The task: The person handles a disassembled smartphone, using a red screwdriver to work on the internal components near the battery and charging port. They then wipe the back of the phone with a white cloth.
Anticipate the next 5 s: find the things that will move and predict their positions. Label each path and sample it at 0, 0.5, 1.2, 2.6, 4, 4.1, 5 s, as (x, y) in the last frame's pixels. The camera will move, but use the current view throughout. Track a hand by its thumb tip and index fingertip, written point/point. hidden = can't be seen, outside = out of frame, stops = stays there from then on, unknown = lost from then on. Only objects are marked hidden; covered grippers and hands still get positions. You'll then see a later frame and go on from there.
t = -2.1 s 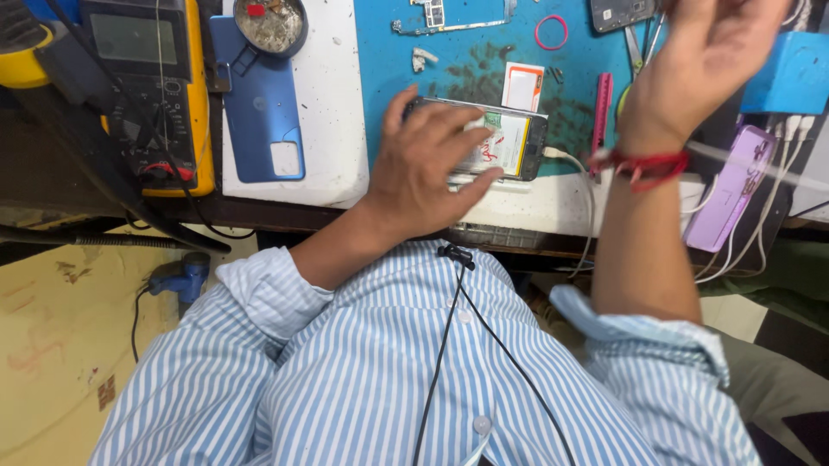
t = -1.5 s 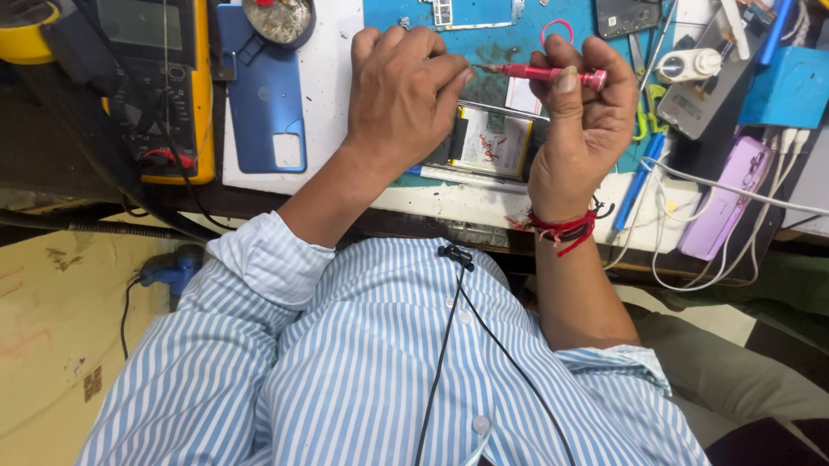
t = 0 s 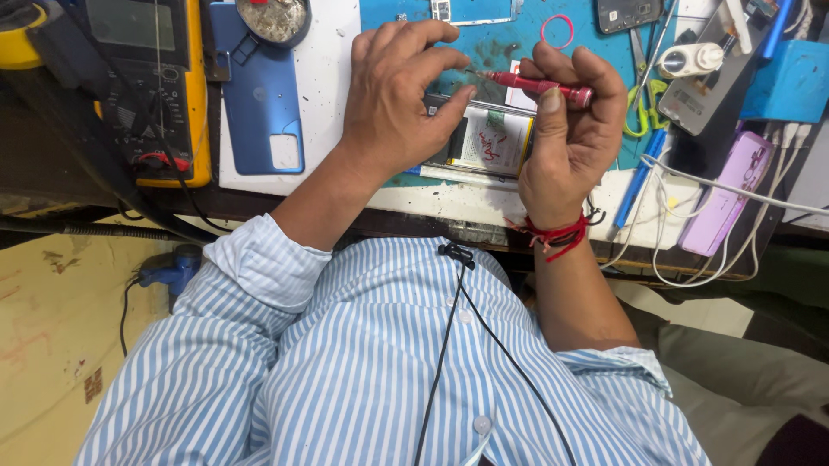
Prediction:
red screwdriver: (534, 87) (538, 93) (527, 93) (604, 146) (603, 159) (605, 159) (602, 168)
left hand: (466, 92)/(460, 68) (469, 92)/(467, 84) (464, 94)/(467, 81) (467, 178)/(465, 75) stops
right hand: (548, 94)/(576, 64) (547, 99)/(583, 63) (515, 94)/(558, 44) (606, 145)/(644, 122) (588, 167)/(613, 152) (583, 164)/(607, 151) (582, 163)/(607, 160)

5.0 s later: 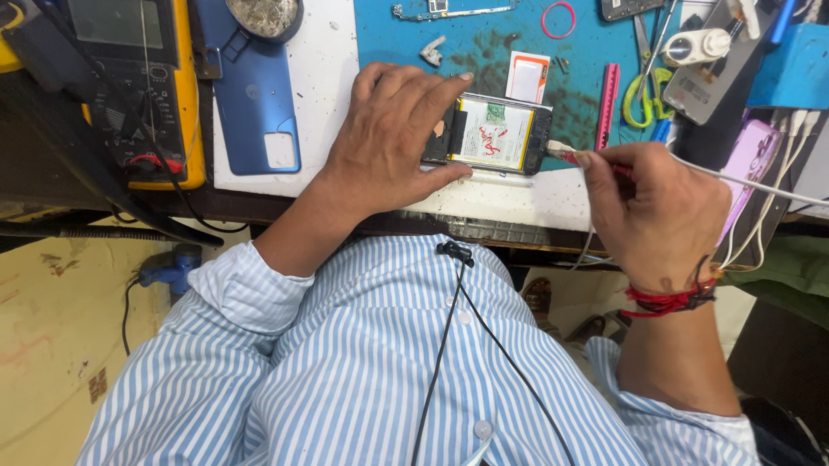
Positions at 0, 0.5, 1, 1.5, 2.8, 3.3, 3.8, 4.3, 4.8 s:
red screwdriver: (601, 163) (593, 155) (600, 156) (601, 149) (523, 99) (521, 108) (520, 107) (520, 108) (595, 133)
left hand: (465, 175)/(462, 75) (465, 175)/(463, 74) (465, 175)/(464, 74) (465, 177)/(466, 74) (453, 122)/(442, 89) (451, 116)/(446, 104) (452, 119)/(447, 104) (450, 122)/(446, 108) (465, 174)/(466, 62)
right hand: (581, 158)/(606, 155) (594, 161)/(627, 157) (582, 165)/(607, 155) (590, 146)/(626, 155) (531, 96)/(546, 76) (515, 110)/(534, 84) (513, 111)/(542, 76) (511, 107)/(545, 71) (586, 142)/(634, 114)

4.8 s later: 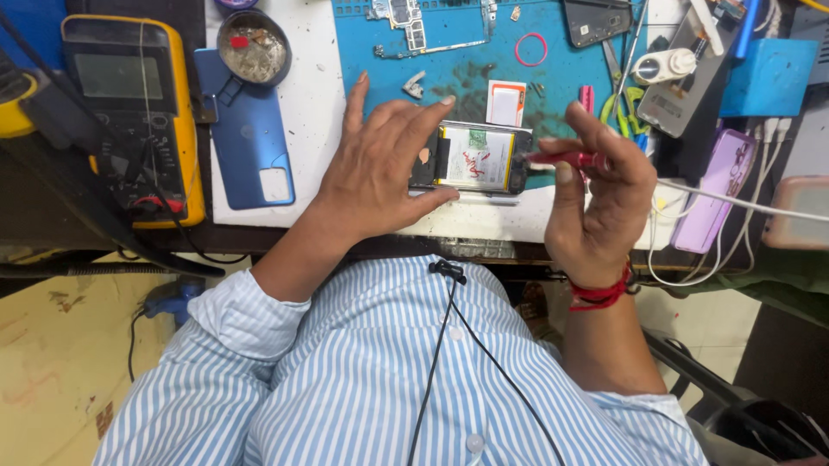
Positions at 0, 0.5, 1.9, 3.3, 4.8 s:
red screwdriver: (570, 159) (566, 174) (543, 169) (658, 72) (512, 156)
left hand: (453, 200)/(446, 98) (453, 201)/(445, 101) (452, 199)/(443, 106) (451, 183)/(440, 125) (445, 168)/(436, 155)
right hand: (563, 167)/(603, 141) (560, 179)/(592, 150) (545, 170)/(578, 169) (660, 70)/(718, 43) (518, 158)/(552, 126)

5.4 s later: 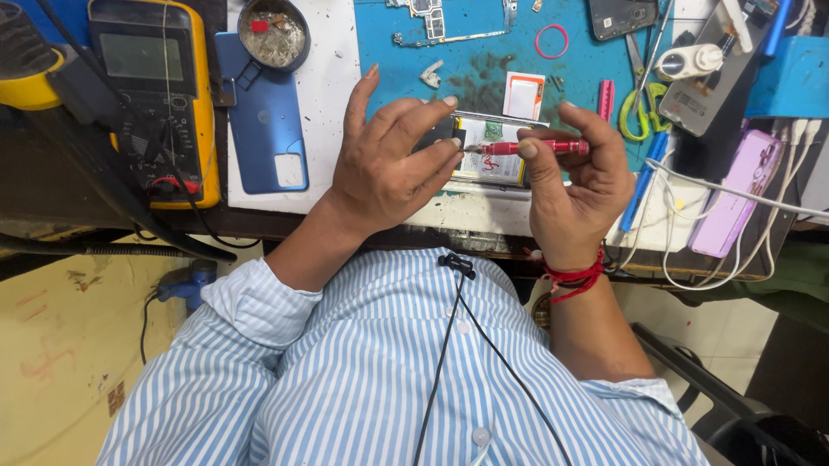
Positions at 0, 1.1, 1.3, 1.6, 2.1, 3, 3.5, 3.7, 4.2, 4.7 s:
red screwdriver: (528, 148) (494, 169) (488, 173) hidden hidden (687, 61) (682, 45) (586, 110) (526, 145) (517, 156)
left hand: (461, 160)/(451, 149) (473, 185)/(466, 89) (471, 186)/(465, 88) (469, 187)/(465, 91) (469, 183)/(466, 94) (468, 191)/(467, 97) (469, 191)/(467, 100) (466, 176)/(458, 119) (456, 157)/(446, 147) (453, 159)/(439, 155)
right hand: (527, 145)/(564, 116) (460, 178)/(467, 156) (469, 177)/(498, 171) (465, 188)/(504, 181) (472, 177)/(501, 175) (662, 58)/(681, 42) (684, 41)/(713, 23) (610, 111)/(633, 82) (546, 144)/(568, 110) (516, 156)/(552, 121)

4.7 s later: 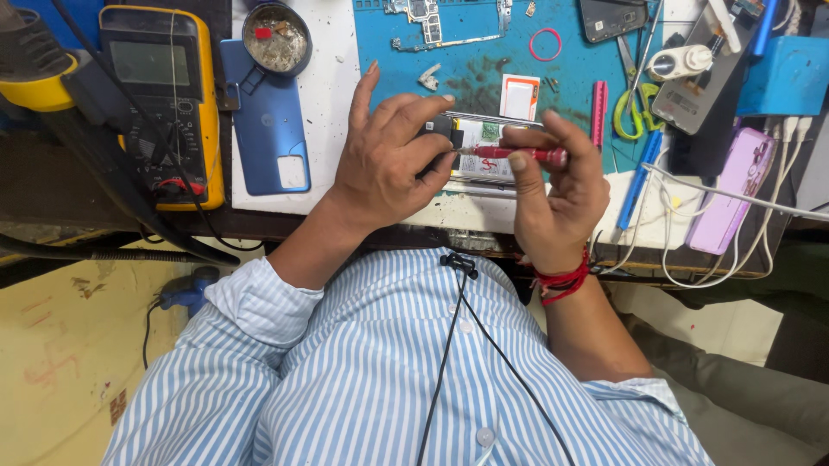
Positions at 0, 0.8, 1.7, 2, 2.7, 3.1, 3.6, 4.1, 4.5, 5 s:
red screwdriver: (513, 154) (601, 162) (601, 135) (593, 122) (590, 112) (593, 107) (567, 105) (579, 101) (579, 105) (582, 147)
left hand: (451, 159)/(438, 155) (466, 188)/(463, 103) (466, 189)/(462, 104) (466, 188)/(462, 102) (467, 188)/(462, 103) (467, 190)/(459, 103) (466, 191)/(460, 105) (466, 188)/(462, 107) (468, 189)/(463, 110) (443, 175)/(415, 101)
right hand: (513, 154)/(547, 119) (592, 174)/(640, 149) (588, 149)/(629, 130) (578, 133)/(616, 110) (573, 120)/(605, 96) (561, 121)/(592, 119) (561, 112)/(599, 104) (553, 117)/(578, 102) (559, 92)/(592, 88) (539, 132)/(549, 122)

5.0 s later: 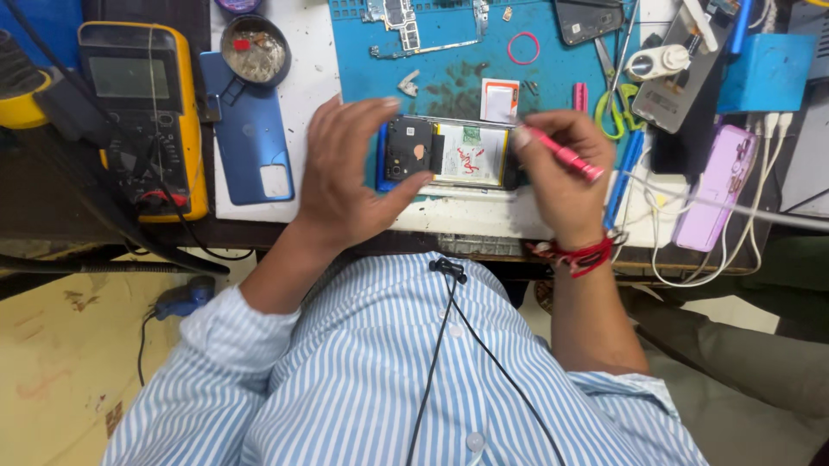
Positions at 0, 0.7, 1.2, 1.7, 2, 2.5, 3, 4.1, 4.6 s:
red screwdriver: (557, 149) (498, 191) (532, 112) (547, 104) (557, 98) stops
opened smartphone with exposed battery: (453, 151) (453, 151) (452, 149) (452, 151) (451, 149) (453, 149) hidden (451, 179) (450, 175)
dark phone back cover: (589, 18) (589, 18) (589, 18) (589, 18) (595, 25) (615, 33) (453, 153) (443, 151) (447, 158)
left hand: (427, 180)/(393, 107) (400, 206)/(362, 143) (427, 200)/(395, 118) (423, 197)/(392, 117) (422, 196)/(393, 117) (423, 195)/(392, 117) (426, 199)/(371, 99) (420, 192)/(411, 118) (424, 191)/(414, 127)
right hand: (522, 133)/(531, 122) (488, 189)/(480, 192) (526, 120)/(539, 111) (566, 44)/(572, 37) (586, 27)/(593, 25) (696, 15)/(661, 20) (530, 117)/(520, 129) (472, 203)/(466, 133) (483, 186)/(480, 147)

